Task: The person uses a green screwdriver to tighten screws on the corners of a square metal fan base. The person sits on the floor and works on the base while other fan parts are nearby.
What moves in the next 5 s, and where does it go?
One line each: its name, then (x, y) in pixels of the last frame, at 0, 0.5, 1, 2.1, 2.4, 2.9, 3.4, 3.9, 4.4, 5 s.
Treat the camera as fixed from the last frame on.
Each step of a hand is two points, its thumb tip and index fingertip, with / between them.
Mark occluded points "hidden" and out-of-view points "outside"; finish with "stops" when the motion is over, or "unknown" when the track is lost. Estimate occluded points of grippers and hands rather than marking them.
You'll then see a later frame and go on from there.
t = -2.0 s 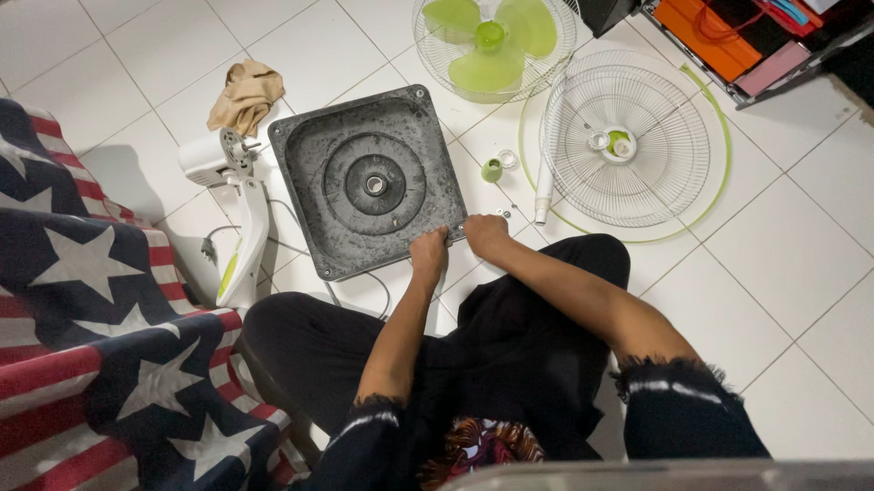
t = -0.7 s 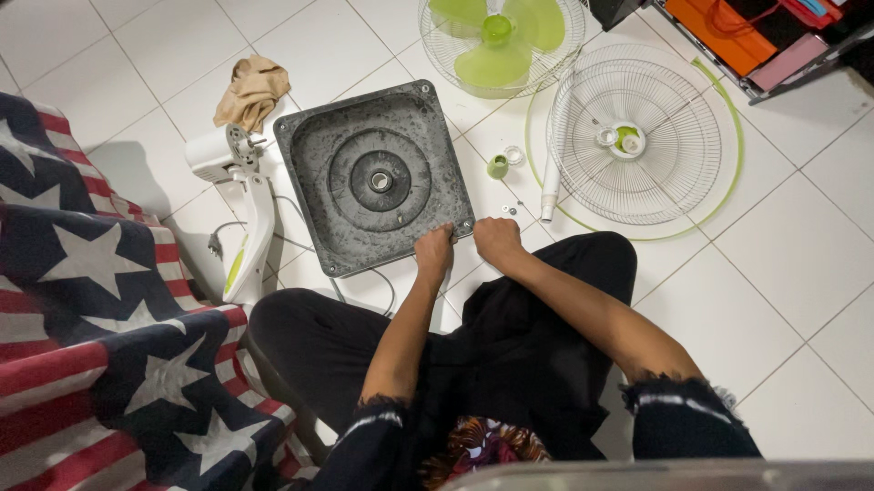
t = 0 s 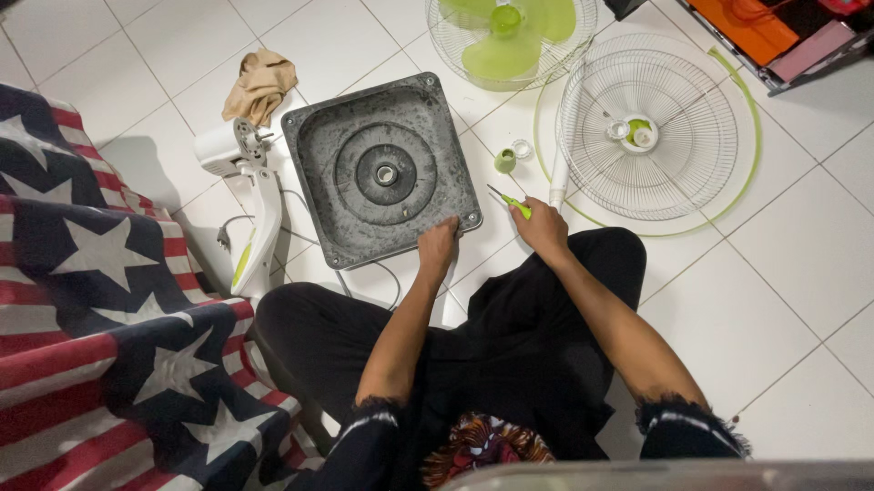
green-handled screwdriver: (512, 203) (530, 188) (548, 180) (499, 206) (478, 202) (488, 188) (541, 185) (516, 195) (519, 194) (528, 192)
left hand: (459, 227)/(455, 224) (464, 217)/(459, 212) (392, 248)/(386, 220) (421, 249)/(405, 209) (396, 251)/(402, 229) (408, 233)/(414, 214) (410, 234)/(412, 212) (411, 225)/(420, 203) (416, 228)/(420, 212) (442, 228)/(440, 213)
right hand: (511, 208)/(522, 208) (531, 192)/(534, 208) (543, 198)/(553, 199) (492, 219)/(498, 222) (470, 217)/(487, 218) (482, 202)/(495, 203) (538, 197)/(542, 200) (515, 211)/(523, 208) (514, 210)/(524, 208) (513, 202)/(512, 208)

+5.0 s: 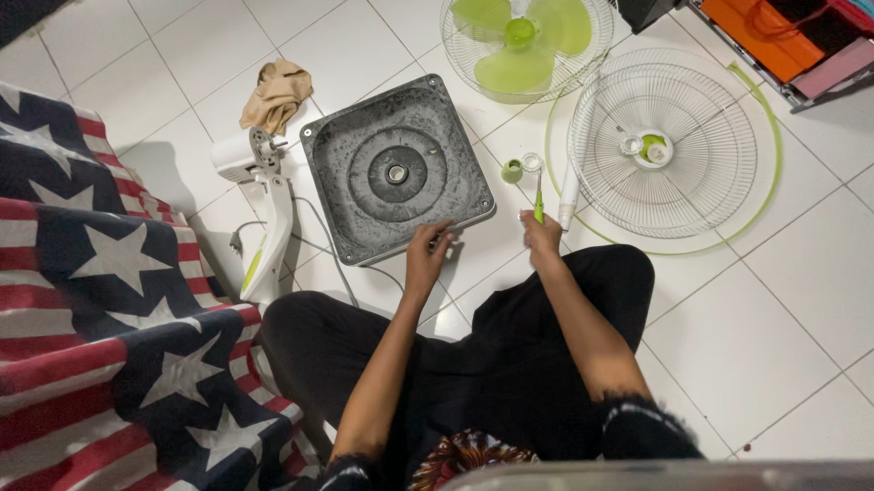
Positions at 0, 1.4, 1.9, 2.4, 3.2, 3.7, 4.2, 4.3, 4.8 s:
green-handled screwdriver: (539, 200) (485, 224) (489, 233) (525, 211) (491, 185) (493, 187) (494, 188) (496, 189) (488, 224)
small metal screw: hidden (466, 239) (468, 252) (457, 243) (442, 233) (440, 234) (440, 234) (441, 234) (427, 204)
left hand: (450, 236)/(449, 222) (464, 245)/(463, 234) (465, 260)/(468, 249) (442, 237)/(440, 230) (439, 235)/(436, 231) (439, 235)/(436, 231) (440, 233)/(435, 230) (439, 234)/(435, 230) (426, 210)/(425, 202)
right hand: (523, 210)/(522, 216) (478, 237)/(478, 250) (475, 253)/(472, 256) (502, 223)/(503, 225) (487, 199)/(496, 201) (488, 200)/(500, 203) (486, 202)/(499, 206) (489, 201)/(501, 205) (492, 237)/(498, 220)

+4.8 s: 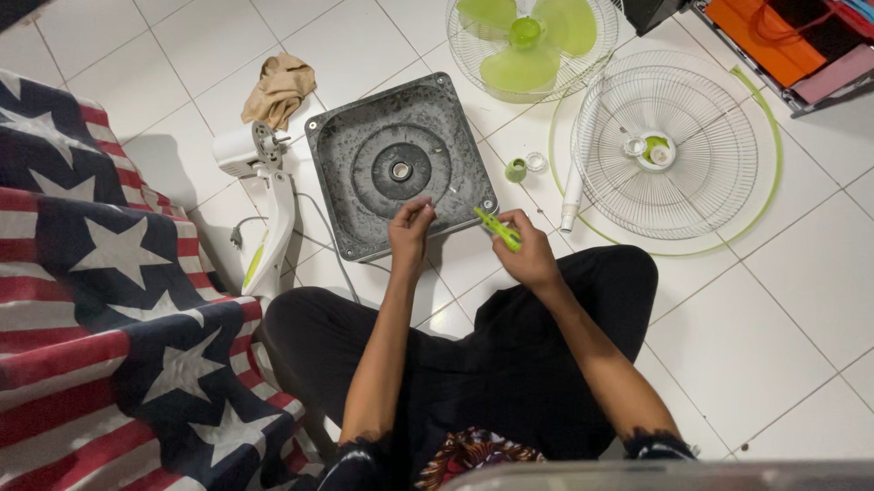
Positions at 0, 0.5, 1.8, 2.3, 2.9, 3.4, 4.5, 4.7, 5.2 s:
green-handled screwdriver: (492, 224) (482, 236) (490, 238) (514, 229) (528, 208) (527, 217) (517, 224) stops
small metal screw: (430, 203) (433, 205) (450, 210) (475, 200) (490, 202) (492, 212) stops
left hand: (429, 209)/(428, 201) (425, 206)/(434, 195) (444, 212)/(443, 192) (464, 217)/(454, 198) (474, 237)/(476, 208) (476, 247)/(479, 219) (469, 246)/(480, 222) stops
right hand: (496, 238)/(502, 220) (488, 250)/(487, 232) (498, 251)/(499, 232) (517, 241)/(527, 219) (529, 215)/(531, 202) (529, 221)/(533, 210) (517, 229)/(523, 221) stops

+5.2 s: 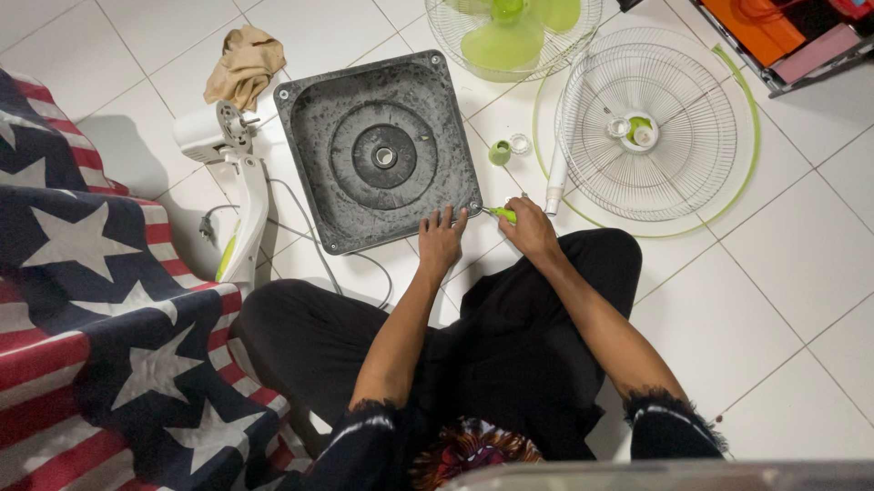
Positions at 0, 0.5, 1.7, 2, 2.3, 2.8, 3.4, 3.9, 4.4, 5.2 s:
green-handled screwdriver: (503, 213) (505, 213) (483, 203) stops
right hand: (502, 217)/(509, 210) (502, 216)/(510, 211) (493, 204)/(491, 193) (478, 192)/(496, 200) (487, 210)/(492, 195) (485, 218)/(501, 176) (486, 216)/(494, 187) (483, 216)/(506, 188) (481, 208)/(499, 194) (492, 207)/(491, 196)

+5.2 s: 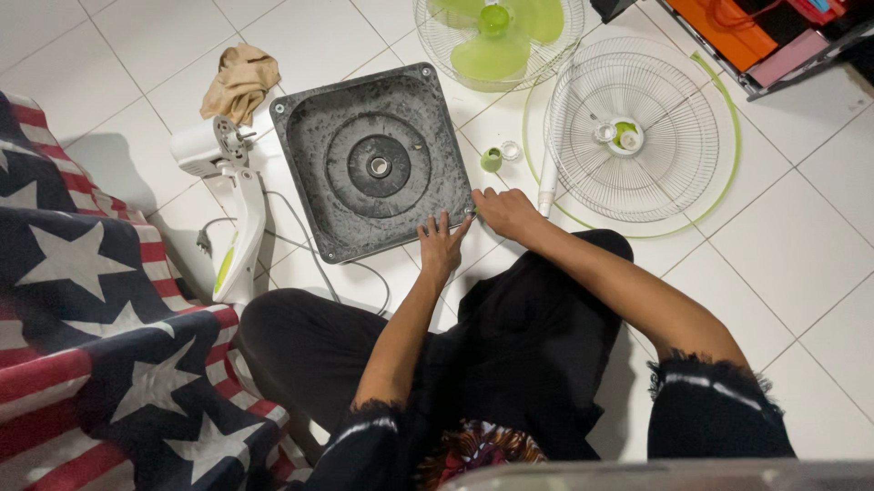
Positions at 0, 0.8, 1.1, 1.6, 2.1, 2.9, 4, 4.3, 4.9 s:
right hand: (487, 210)/(485, 199) (479, 205)/(494, 195) (481, 212)/(490, 204) (478, 213)/(486, 201) (486, 209)/(486, 205) (483, 210)/(488, 205) (483, 217)/(481, 208) (472, 217)/(489, 208) (485, 229)/(495, 203)

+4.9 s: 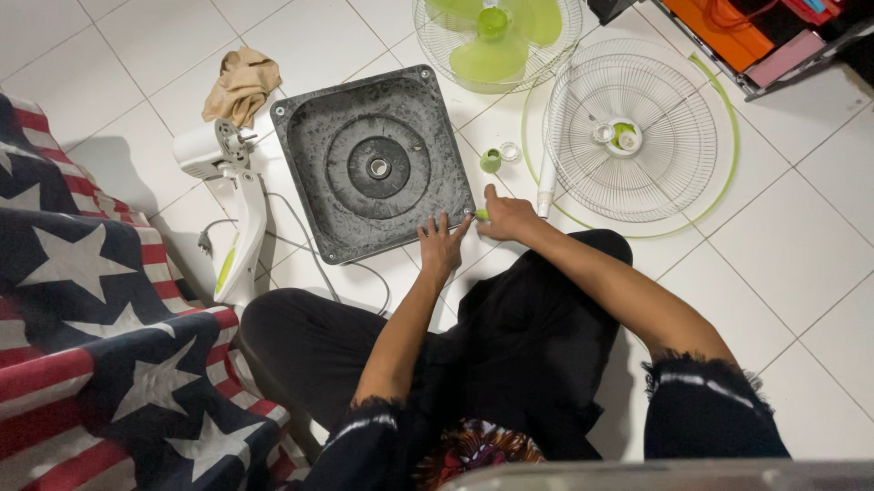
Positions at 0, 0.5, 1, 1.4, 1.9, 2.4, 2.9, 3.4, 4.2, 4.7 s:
right hand: (485, 227)/(495, 201) (473, 203)/(494, 196) (488, 208)/(494, 208) (481, 203)/(497, 210) (481, 215)/(486, 213) (486, 214)/(490, 208) (486, 214)/(493, 219) (485, 217)/(491, 211) (484, 216)/(488, 219) (479, 219)/(484, 210)

